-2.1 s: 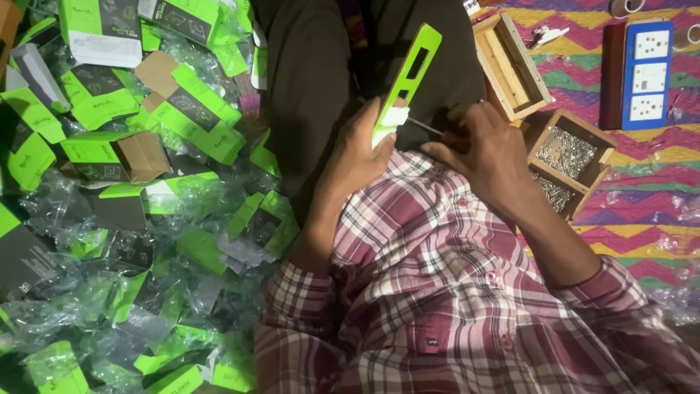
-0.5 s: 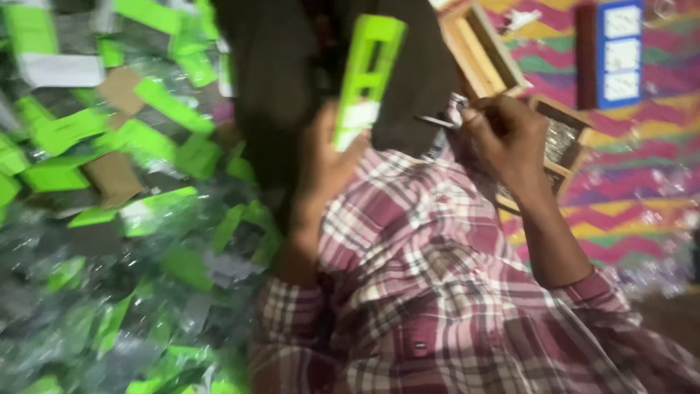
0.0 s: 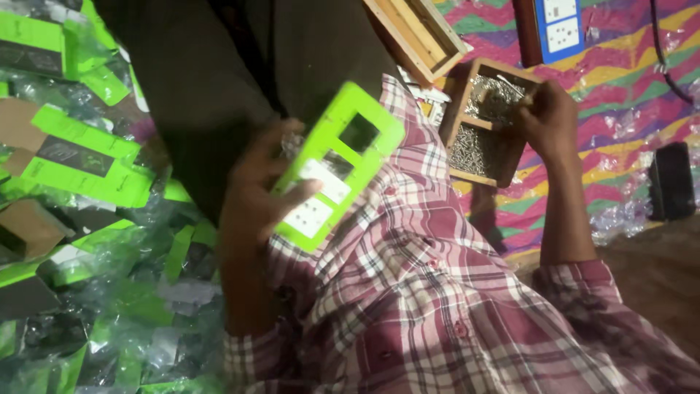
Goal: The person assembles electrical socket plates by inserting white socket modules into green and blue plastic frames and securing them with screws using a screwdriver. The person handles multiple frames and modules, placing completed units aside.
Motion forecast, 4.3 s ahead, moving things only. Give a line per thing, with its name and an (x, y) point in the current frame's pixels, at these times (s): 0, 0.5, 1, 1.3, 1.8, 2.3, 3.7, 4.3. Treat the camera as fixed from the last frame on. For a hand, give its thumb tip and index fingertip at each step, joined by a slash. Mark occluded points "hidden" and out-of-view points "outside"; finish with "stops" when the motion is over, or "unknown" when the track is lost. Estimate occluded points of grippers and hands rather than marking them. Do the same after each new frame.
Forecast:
green socket plate with white modules: (338, 164) (343, 155) (316, 114) (314, 93) (328, 84) (342, 89) (356, 87) (360, 88)
screwdriver with amber handle: (525, 96) (485, 93) (499, 87) (502, 75) (522, 69) (400, 103) (374, 111) (380, 73)
left hand: (320, 181)/(297, 128) (358, 214)/(327, 148) (314, 167)/(302, 123) (290, 127)/(313, 108) (295, 112)/(328, 99) (322, 116)/(326, 129) (342, 116)/(340, 119) (349, 111)/(353, 123)
right hand: (524, 105)/(533, 103) (481, 112)/(485, 99) (484, 99)/(485, 71) (496, 91)/(499, 76) (509, 87)/(514, 91) (373, 118)/(394, 122) (368, 113)/(367, 101) (370, 91)/(376, 91)

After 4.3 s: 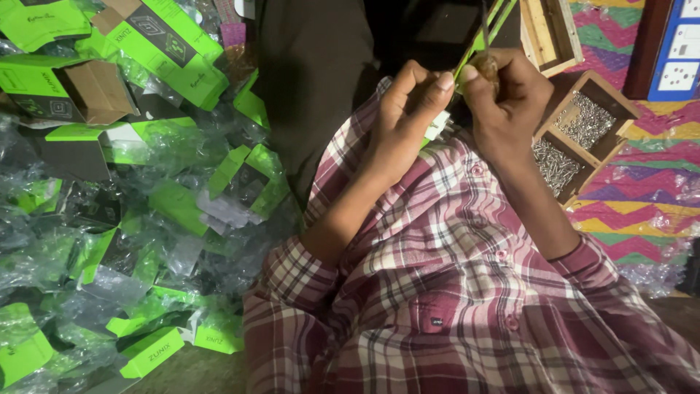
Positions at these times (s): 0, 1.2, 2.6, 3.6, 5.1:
green socket plate with white modules: (466, 61) (469, 60) (461, 60) (465, 60) (408, 17)
screwdriver with amber handle: (486, 55) (474, 87) (472, 94) (477, 93) (487, 104)
left hand: (447, 81)/(441, 97) (448, 84)/(445, 93) (438, 83)/(433, 90) (443, 77)/(428, 97) (390, 87)/(397, 38)
right hand: (467, 70)/(473, 72) (465, 94)/(472, 86) (468, 98)/(460, 80) (478, 97)/(465, 81) (487, 115)/(491, 93)

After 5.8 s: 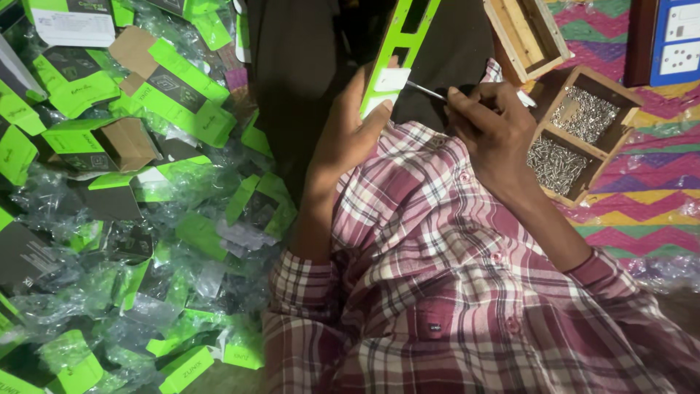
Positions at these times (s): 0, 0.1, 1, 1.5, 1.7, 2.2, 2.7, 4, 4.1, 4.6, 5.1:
right hand: (449, 109)/(452, 91) (448, 109)/(450, 91) (454, 103)/(466, 89) (448, 118)/(477, 83) (457, 102)/(466, 96) (443, 107)/(468, 96) (444, 105)/(459, 97) (441, 126)/(472, 93) (442, 109)/(466, 102) (438, 129)/(467, 89) (445, 107)/(463, 104)

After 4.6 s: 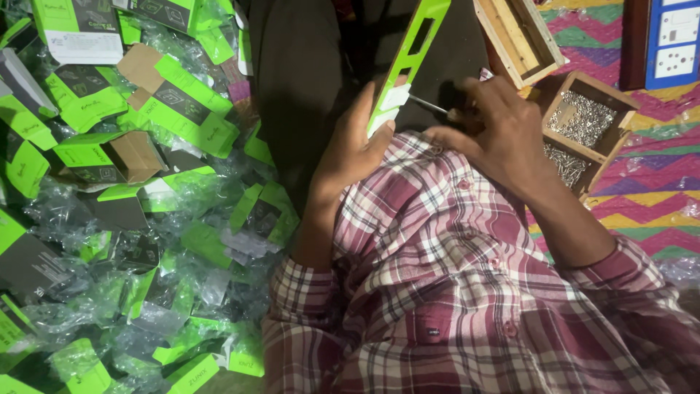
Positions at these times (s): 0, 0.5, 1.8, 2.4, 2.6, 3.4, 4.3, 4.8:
green socket plate with white modules: (406, 66) (404, 64) (395, 63) (394, 64) (395, 64) (400, 65) (391, 66) (393, 71)
screwdriver with amber handle: (452, 114) (451, 108) (446, 114) (443, 114) (445, 108) (445, 113) (442, 112) (437, 113)
left hand: (390, 125)/(399, 77) (391, 124)/(398, 78) (387, 119)/(389, 74) (388, 122)/(388, 77) (387, 122)/(391, 78) (388, 123)/(392, 77) (380, 126)/(387, 82) (377, 127)/(388, 86)
right hand: (437, 136)/(464, 97) (443, 114)/(460, 111) (449, 125)/(459, 121) (446, 120)/(450, 110) (438, 113)/(453, 106) (437, 119)/(455, 118) (432, 120)/(442, 112) (434, 120)/(439, 125)

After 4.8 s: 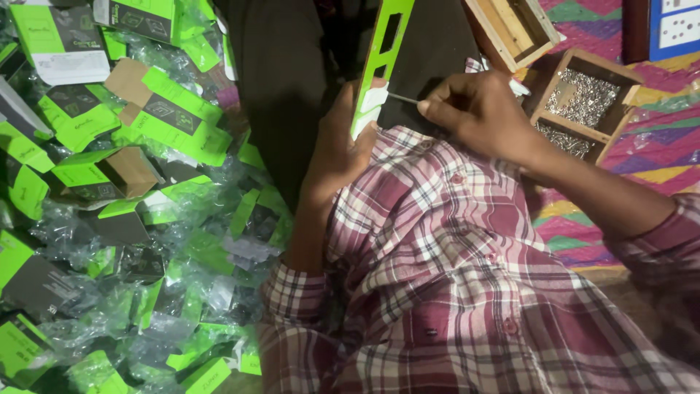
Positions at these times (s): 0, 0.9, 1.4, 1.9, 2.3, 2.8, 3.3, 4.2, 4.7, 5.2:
green socket plate with white modules: (382, 63) (379, 68) (306, 61) (370, 83) (387, 76) (402, 88) (396, 79) (400, 78) (401, 75) (411, 74)
screwdriver with amber handle: (428, 105) (428, 107) (539, 126) (635, 143) stops
left hand: (370, 123)/(377, 80) (365, 124)/(375, 84) (326, 109)/(310, 80) (372, 123)/(354, 82) (403, 124)/(355, 61) (392, 133)/(377, 67) (391, 133)/(366, 60) (398, 132)/(374, 61) (399, 129)/(375, 59) (405, 130)/(377, 57)
right hand: (429, 111)/(434, 115) (418, 99)/(420, 116) (571, 102)/(585, 88) (525, 153)/(521, 139) (551, 150)/(549, 139) (530, 94)/(530, 91) (589, 76)/(594, 67) (583, 49)/(582, 41) (496, 96)/(508, 104) (503, 104)/(506, 100)

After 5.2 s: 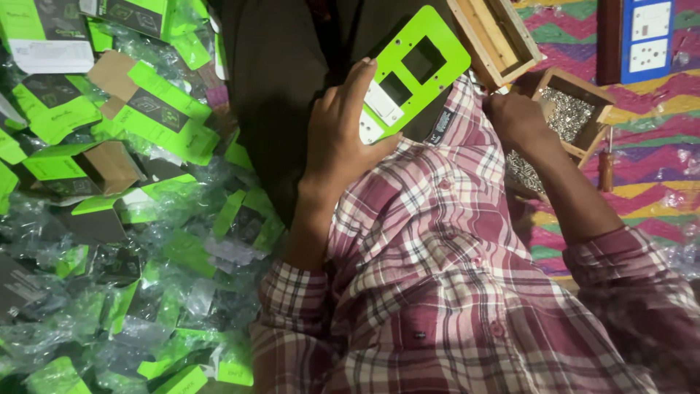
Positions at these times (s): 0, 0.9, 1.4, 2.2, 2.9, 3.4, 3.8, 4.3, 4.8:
green socket plate with white modules: (401, 83) (416, 82) (420, 82) (432, 79) (440, 93) (463, 120) (447, 85) (427, 85) (428, 90)
white switch module: hidden hidden (535, 85) (442, 77) (461, 114) (465, 120) (447, 92) (426, 90) (425, 97)
left hand: (394, 138)/(369, 65) (404, 131)/(386, 64) (405, 132)/(396, 68) (421, 133)/(413, 66) (419, 136)/(429, 68) (434, 137)/(489, 69) (461, 126)/(443, 53) (431, 115)/(410, 67) (429, 121)/(406, 85)
right hand: (487, 119)/(489, 115) (495, 111)/(499, 109) (538, 78)/(527, 87) (444, 96)/(450, 119) (478, 126)/(496, 140) (495, 82)/(485, 70) (550, 92)/(544, 83) (546, 71)/(523, 82) (539, 78)/(545, 77)

